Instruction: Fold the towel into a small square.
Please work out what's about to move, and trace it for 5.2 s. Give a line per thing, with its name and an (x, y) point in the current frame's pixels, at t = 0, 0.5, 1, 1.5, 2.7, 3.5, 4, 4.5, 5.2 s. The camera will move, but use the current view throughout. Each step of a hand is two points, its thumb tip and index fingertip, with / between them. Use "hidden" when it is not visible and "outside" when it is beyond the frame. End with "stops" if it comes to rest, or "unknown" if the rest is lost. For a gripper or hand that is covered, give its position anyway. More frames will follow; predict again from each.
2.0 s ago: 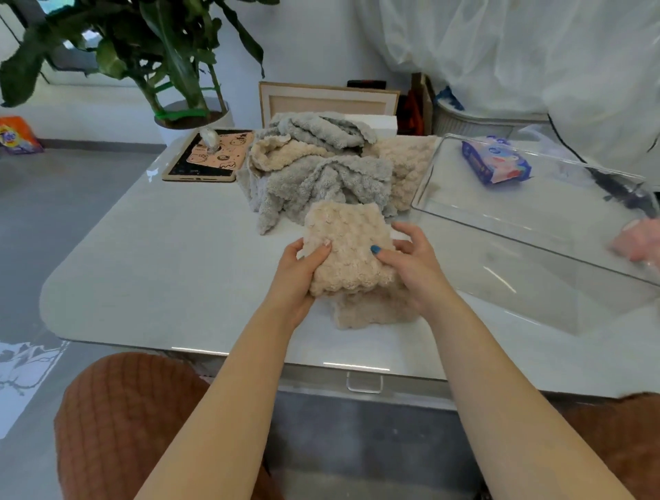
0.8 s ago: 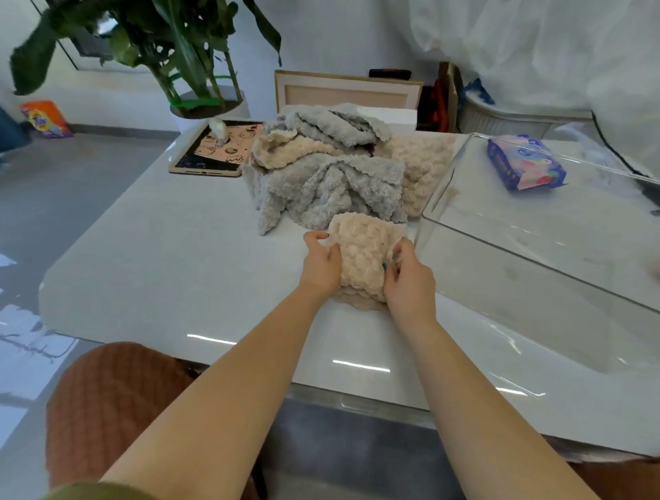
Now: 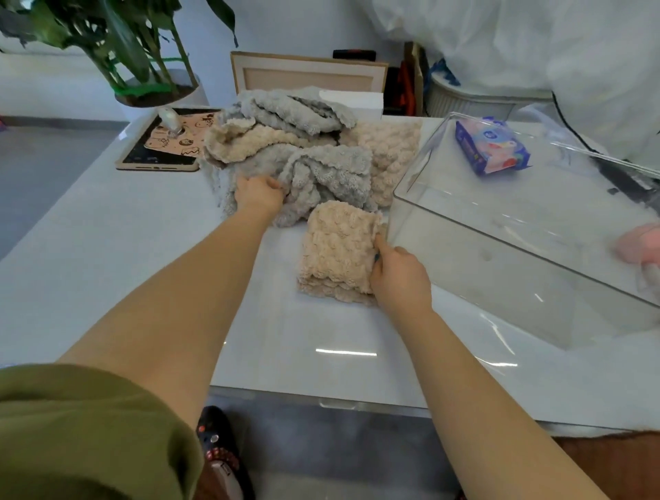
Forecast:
gray textured towel: (315, 183) (278, 220) (215, 271) (173, 251) (175, 292) (175, 291) (145, 303) (175, 295) (192, 292)
left hand: (279, 192)/(282, 197) (225, 242)/(220, 238) (138, 315)/(143, 313) (104, 272)/(107, 260) (99, 274)/(95, 271) (137, 271)/(108, 282) (79, 281)/(77, 290) (226, 283)/(224, 304) (200, 289)/(185, 266)
right hand: (382, 258)/(376, 232) (304, 259)/(303, 231) (243, 301)/(243, 293) (230, 258)/(227, 238) (256, 281)/(252, 281) (259, 290)/(265, 257) (250, 308)/(240, 292) (260, 286)/(247, 292) (263, 283)/(272, 267)

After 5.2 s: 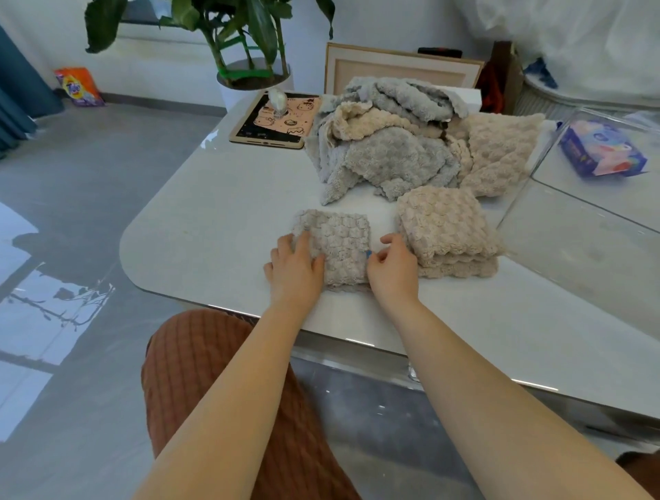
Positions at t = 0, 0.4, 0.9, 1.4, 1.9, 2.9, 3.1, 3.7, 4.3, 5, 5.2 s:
beige textured towel: (447, 222) (447, 222) (450, 223) (449, 208) stops
gray textured towel: (333, 247) (374, 209) (381, 222) (383, 205) (386, 220) stops
gray textured towel: hidden hidden (338, 177) (338, 177) (341, 164) (337, 220) (343, 235) (415, 292) (417, 319) (407, 306) (413, 307)
left hand: (319, 250)/(305, 229) (359, 208)/(344, 185) (391, 243)/(375, 217) (388, 216)/(381, 197) (347, 179)/(351, 168) (330, 281)/(342, 267) (333, 282)/(345, 276) (400, 288)/(403, 296) (350, 286)/(333, 302) (369, 278)/(346, 293) (360, 282)/(345, 297)
right hand: (375, 253)/(382, 240) (413, 252)/(403, 231) (430, 246)/(434, 225) (426, 227)/(434, 208) (426, 226)/(435, 207) (342, 247)/(372, 198) (385, 255)/(376, 236) (491, 314)/(473, 305) (478, 320)/(483, 316) (480, 286)/(480, 286) (489, 289)/(487, 289)

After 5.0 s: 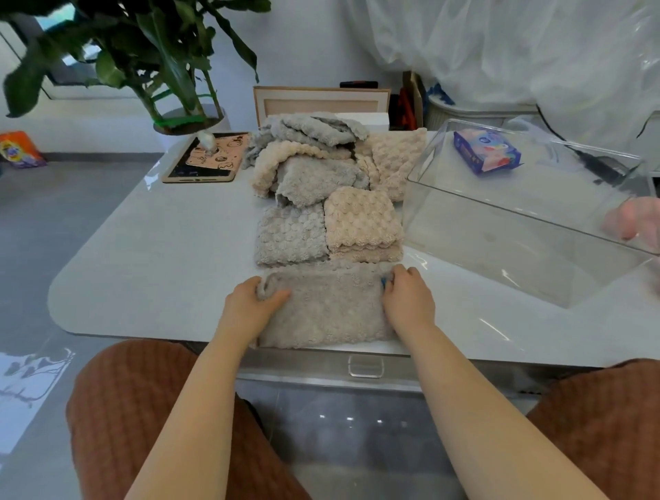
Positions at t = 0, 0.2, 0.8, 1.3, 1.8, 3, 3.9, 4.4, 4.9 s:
gray textured towel: (327, 305) (334, 305) (368, 302) (375, 300) (367, 295) (373, 301) (376, 309) (402, 306) (460, 288)
left hand: (287, 285)/(266, 301) (284, 291)/(268, 306) (315, 278)/(299, 283) (321, 324)/(296, 316) (295, 277)/(298, 279) (295, 281)/(286, 290) (299, 287)/(275, 291) (347, 303)/(305, 274) (475, 313)/(462, 256)
right hand: (391, 277)/(394, 278) (400, 279)/(400, 280) (443, 275)/(437, 271) (457, 275)/(456, 276) (449, 289)/(450, 286) (456, 284)/(456, 282) (449, 300)/(468, 294) (483, 300)/(488, 284) (486, 295)/(473, 282)

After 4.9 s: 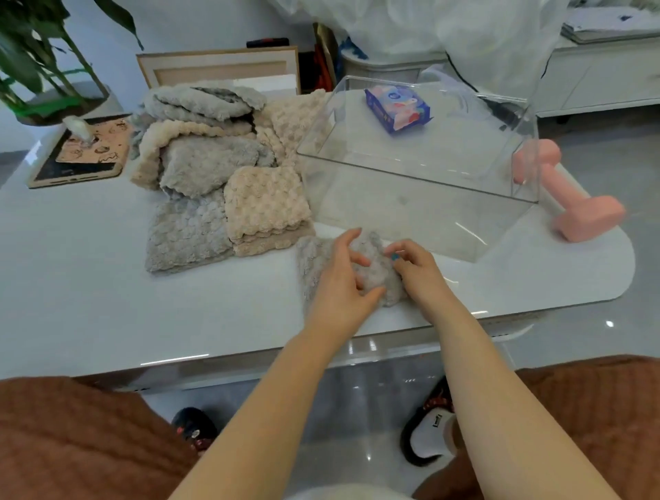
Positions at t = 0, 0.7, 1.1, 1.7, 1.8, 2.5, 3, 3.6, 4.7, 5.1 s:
gray textured towel: (351, 270) (345, 274) (313, 270) (147, 218) (152, 217) (163, 234) stops
gray textured towel: (211, 163) (211, 163) (211, 163) (211, 163) (211, 163) (213, 157) (180, 181) (266, 242) (302, 330) (307, 300)
left hand: (381, 287)/(361, 230) (324, 266)/(319, 278) (298, 254)/(289, 261) (158, 241)/(165, 217) (168, 244)/(168, 216) (157, 137)/(152, 136) (151, 123)/(158, 133) (239, 269)/(247, 238) (221, 265)/(234, 272) (221, 284)/(214, 266)
right hand: (396, 264)/(382, 253) (382, 255)/(384, 259) (353, 255)/(373, 255) (226, 231)/(215, 223) (230, 232)/(222, 226) (221, 232)/(227, 239) (208, 207)/(237, 171) (285, 251)/(264, 237) (354, 273)/(354, 261) (354, 238)/(344, 232)

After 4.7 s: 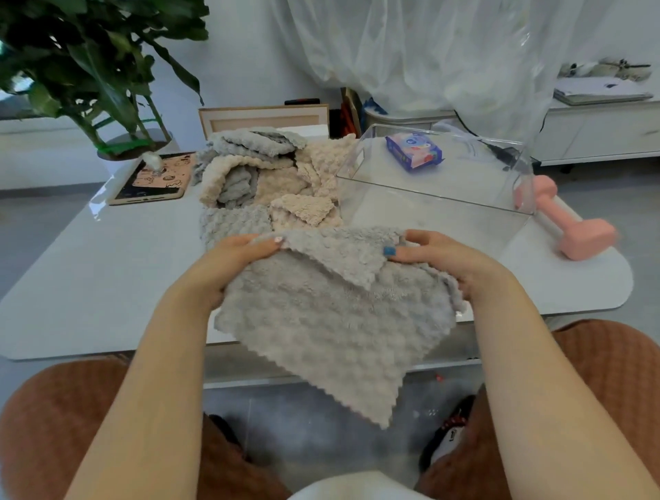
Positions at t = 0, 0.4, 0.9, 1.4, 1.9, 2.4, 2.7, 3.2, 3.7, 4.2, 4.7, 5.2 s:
gray textured towel: (340, 309) (339, 296) (340, 303) (320, 281) (323, 285) (319, 285) (330, 277) (350, 273) (297, 231) (243, 230) (240, 229) (237, 231)
left hand: (287, 244)/(291, 256) (270, 278)/(264, 263) (301, 269)/(312, 269) (274, 268)/(267, 259) (276, 300)/(266, 271) (283, 279)/(270, 283) (296, 249)/(288, 245) (325, 257)/(301, 267) (283, 222)/(255, 219) (235, 230)/(214, 215) (213, 212)/(197, 220) (217, 175)/(217, 167)
right hand: (386, 259)/(386, 250) (383, 240)/(375, 236) (415, 270)/(413, 270) (375, 246)/(376, 263) (382, 281)/(366, 274) (372, 284)/(384, 275) (374, 285)/(381, 269) (381, 266)/(385, 273) (328, 242)/(339, 222) (274, 255)/(262, 243) (282, 261)/(263, 236) (282, 261)/(265, 236)

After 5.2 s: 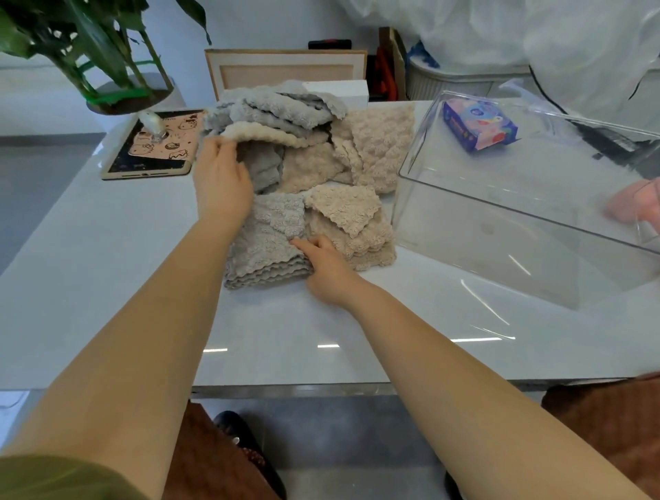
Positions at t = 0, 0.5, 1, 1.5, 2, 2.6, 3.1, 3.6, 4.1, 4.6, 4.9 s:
beige textured towel: (245, 134) (276, 142) (305, 234) (370, 302) (392, 304) (426, 296) (398, 323) (403, 318) (407, 320) (396, 304) (402, 312)
left hand: (234, 160)/(233, 147) (245, 141)/(258, 126) (337, 233)/(342, 212) (313, 260)/(335, 267) (372, 269)/(347, 252) (402, 261)/(394, 246) (385, 300)/(341, 266) (371, 301)/(346, 286) (392, 311)/(359, 315) (381, 294)/(341, 292) (398, 287)/(390, 278)
right hand: (315, 277)/(294, 241) (312, 280)/(290, 241) (342, 221)/(331, 203) (406, 283)/(390, 284) (440, 284)/(434, 271) (473, 259)/(479, 247) (418, 301)/(421, 290) (411, 308)/(424, 285) (424, 305)/(440, 292) (432, 295)/(438, 290) (412, 285)/(414, 290)

